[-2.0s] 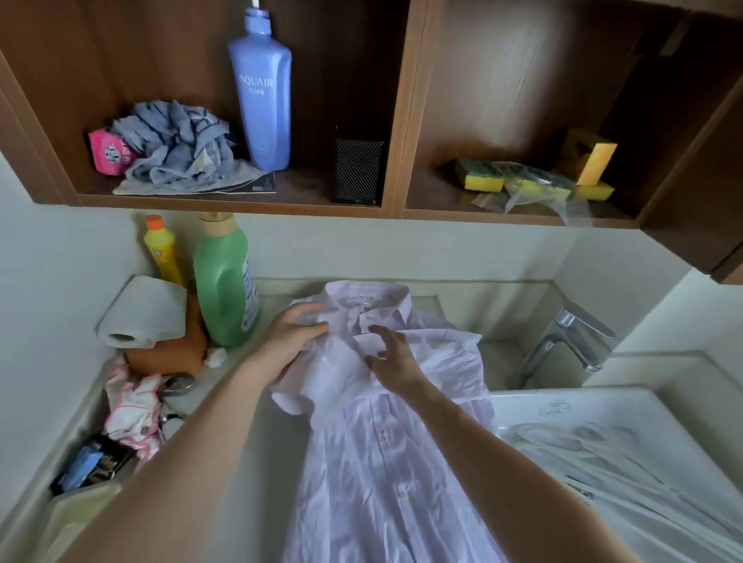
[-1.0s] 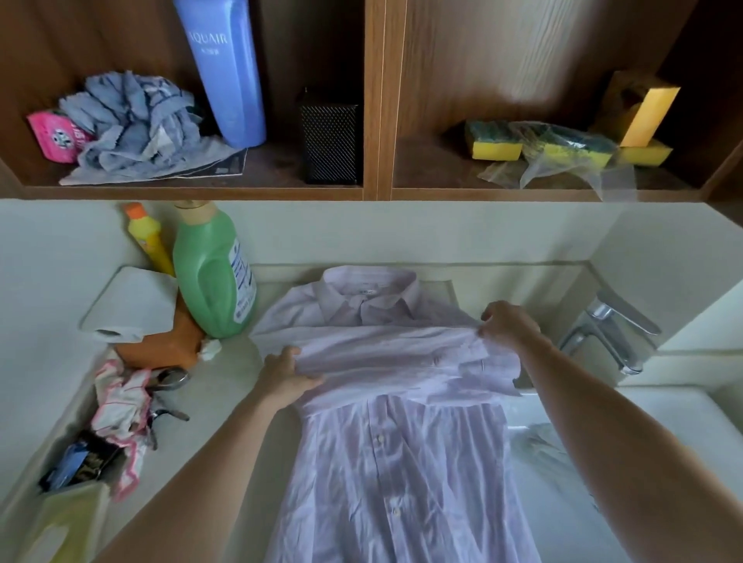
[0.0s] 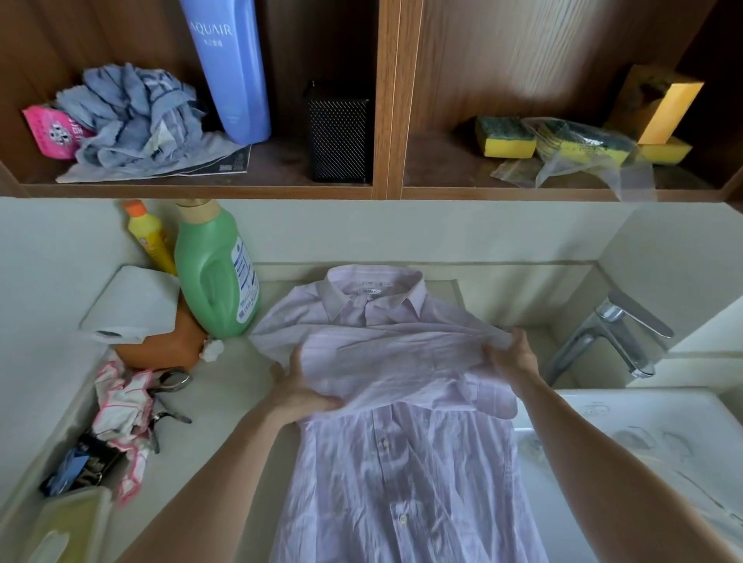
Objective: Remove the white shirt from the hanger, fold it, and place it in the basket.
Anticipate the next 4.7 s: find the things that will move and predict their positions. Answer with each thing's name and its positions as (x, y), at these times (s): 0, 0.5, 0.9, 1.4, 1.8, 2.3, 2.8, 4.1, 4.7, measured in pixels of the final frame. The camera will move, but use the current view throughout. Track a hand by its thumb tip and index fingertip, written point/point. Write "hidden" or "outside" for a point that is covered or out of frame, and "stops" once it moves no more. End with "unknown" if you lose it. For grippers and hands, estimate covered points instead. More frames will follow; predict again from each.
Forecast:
white shirt with a lavender tint: (401, 416) (385, 419) (381, 421) (380, 416) (379, 405) (387, 393) (388, 395) (386, 387) (398, 397)
left hand: (342, 401)/(300, 342) (303, 402)/(278, 367) (325, 363)/(293, 331) (330, 389)/(325, 361) (282, 350)/(245, 339) (281, 334)/(289, 313) (346, 381)/(315, 327) (334, 278)/(321, 267) (311, 286)/(310, 284)
right hand: (484, 343)/(503, 333) (478, 339)/(488, 325) (425, 362)/(429, 341) (453, 368)/(451, 353) (407, 349)/(407, 326) (428, 346)/(425, 339) (404, 359)/(406, 334) (408, 284)/(407, 271) (428, 277)/(432, 276)

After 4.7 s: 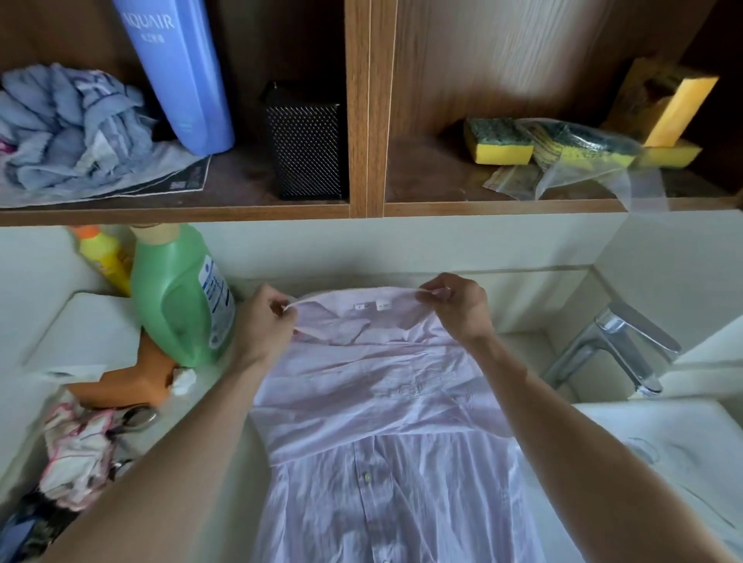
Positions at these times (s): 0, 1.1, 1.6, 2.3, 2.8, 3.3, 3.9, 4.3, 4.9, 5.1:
white shirt with a lavender tint: (389, 432) (386, 470) (392, 467) (393, 491) (393, 514) (376, 517) (378, 480) (374, 481) (379, 454) (380, 455)
left hand: (290, 309)/(288, 307) (300, 372)/(262, 362) (239, 384)/(244, 375) (329, 405)/(341, 387) (316, 430)/(304, 413) (256, 475)/(264, 446) (333, 409)/(310, 375) (319, 387)/(308, 355) (253, 332)/(246, 319) (236, 361)/(243, 347)
right hand: (418, 296)/(423, 295) (440, 357)/(460, 358) (483, 361)/(484, 341) (458, 393)/(431, 372) (424, 403)/(436, 413) (380, 439)/(389, 388) (421, 377)/(431, 353) (426, 362)/(438, 340) (460, 305)/(457, 295) (486, 335)/(472, 320)

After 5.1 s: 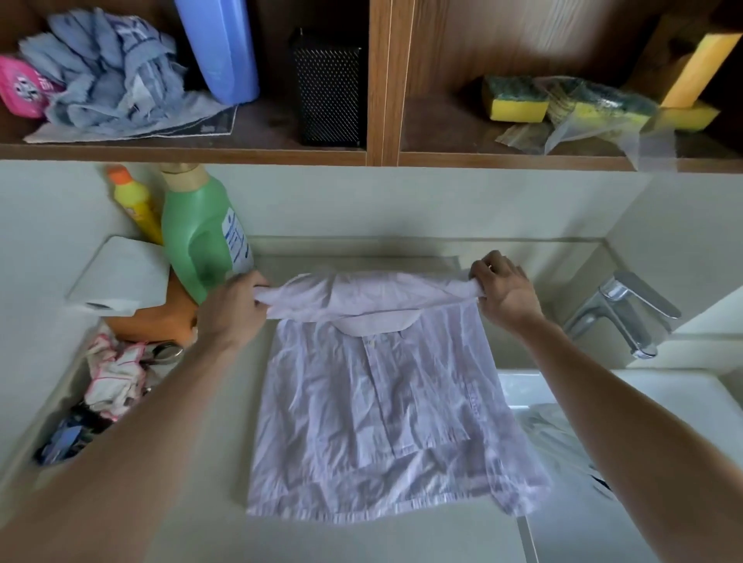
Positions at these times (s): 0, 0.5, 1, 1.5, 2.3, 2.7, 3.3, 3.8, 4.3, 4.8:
white shirt with a lavender tint: (383, 395) (384, 409) (375, 399) (369, 400) (381, 407) (376, 373) (379, 357) (373, 355) stops
left hand: (255, 304)/(262, 292) (268, 351)/(276, 345) (278, 312)/(281, 314) (316, 304)/(316, 282) (301, 362)/(286, 304) (295, 315)/(285, 296) (265, 401)/(275, 399) (280, 341)/(276, 347) (254, 309)/(257, 319) (261, 328)/(261, 324)
right hand: (490, 294)/(477, 279) (455, 321)/(456, 327) (386, 312)/(389, 290) (375, 317)/(376, 292) (444, 323)/(434, 282) (448, 293)/(456, 285) (468, 344)/(481, 362) (462, 312)/(472, 305) (484, 310)/(481, 309) (496, 318)/(486, 316)

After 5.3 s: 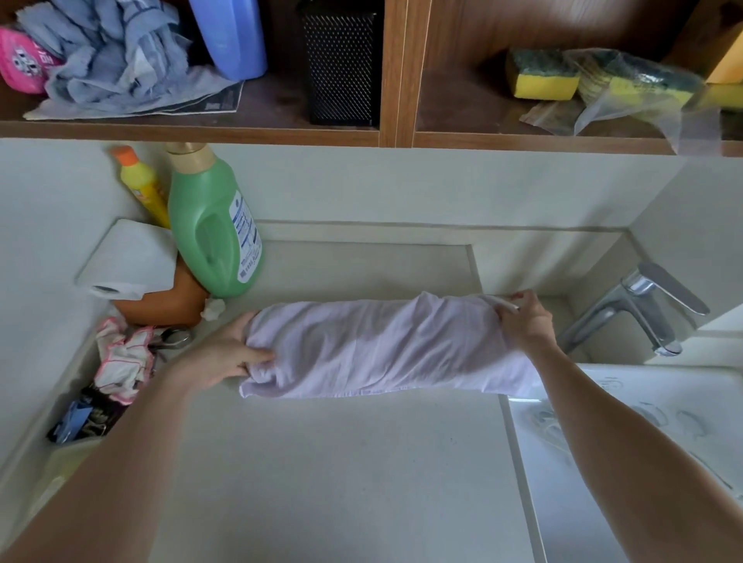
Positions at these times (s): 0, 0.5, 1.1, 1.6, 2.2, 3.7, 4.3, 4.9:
white shirt with a lavender tint: (383, 347) (375, 353) (373, 358) (374, 361) (361, 366) (378, 427) (452, 376) outside
left hand: (277, 360)/(274, 321) (272, 310)/(252, 288) (311, 354)/(287, 327) (351, 361)/(336, 327) (369, 383)/(325, 347) (367, 372)/(381, 325) (452, 326)/(472, 288) outside/(618, 397)
right hand: (500, 304)/(512, 301) (473, 295)/(475, 283) (440, 328)/(450, 306) (447, 333)/(457, 310) (405, 359)/(404, 345) (416, 377)/(460, 311) (464, 335)/(482, 311) (723, 504)/(721, 452)

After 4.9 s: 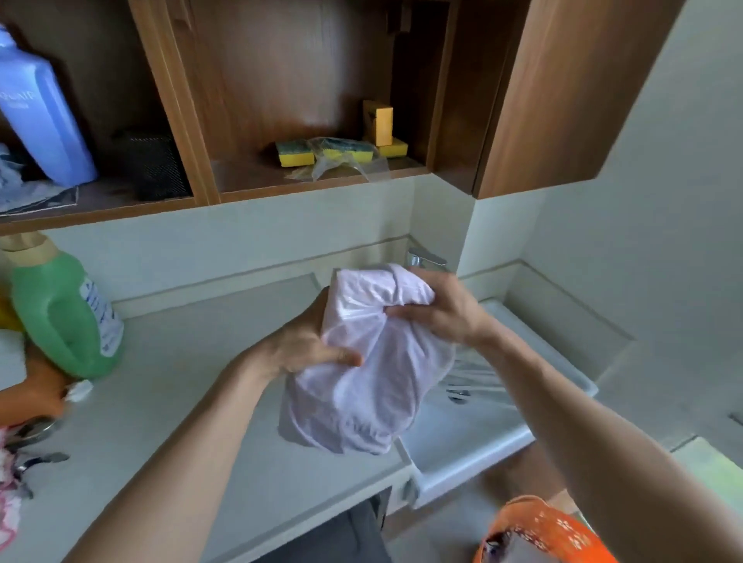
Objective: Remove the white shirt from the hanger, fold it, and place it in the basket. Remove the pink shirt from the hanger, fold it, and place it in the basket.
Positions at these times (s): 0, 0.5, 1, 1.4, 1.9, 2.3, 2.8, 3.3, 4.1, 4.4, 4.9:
white shirt with a lavender tint: (366, 362) (600, 446) (650, 530) outside outside outside outside stops
left hand: (366, 364)/(360, 295) (573, 429)/(568, 411) (699, 523)/(666, 488) (584, 560)/(578, 542) outside outside/(560, 561) outside unknown
right hand: (389, 309)/(390, 293) outside outside outside outside outside outside unknown

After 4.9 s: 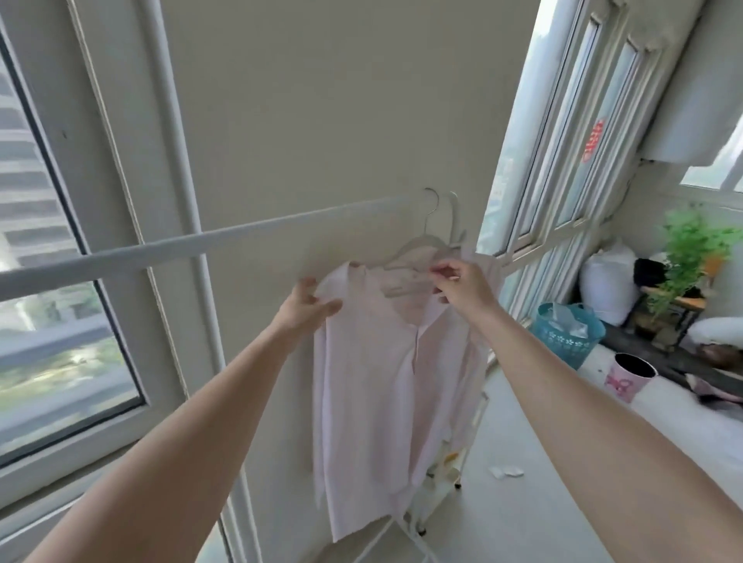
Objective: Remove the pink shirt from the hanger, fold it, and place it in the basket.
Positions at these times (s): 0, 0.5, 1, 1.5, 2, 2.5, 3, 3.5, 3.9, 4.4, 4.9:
pink shirt: (392, 383) (403, 365) (359, 402) outside hidden hidden hidden hidden hidden hidden hidden
white clothes hanger: (418, 261) (396, 261) (334, 287) outside hidden hidden hidden hidden hidden hidden hidden
left hand: (341, 303)/(318, 286) (351, 273)/(346, 279) (285, 307)/(267, 312) unknown
right hand: (434, 278)/(432, 274) (422, 239)/(426, 247) (364, 257)/(369, 267) outside unknown

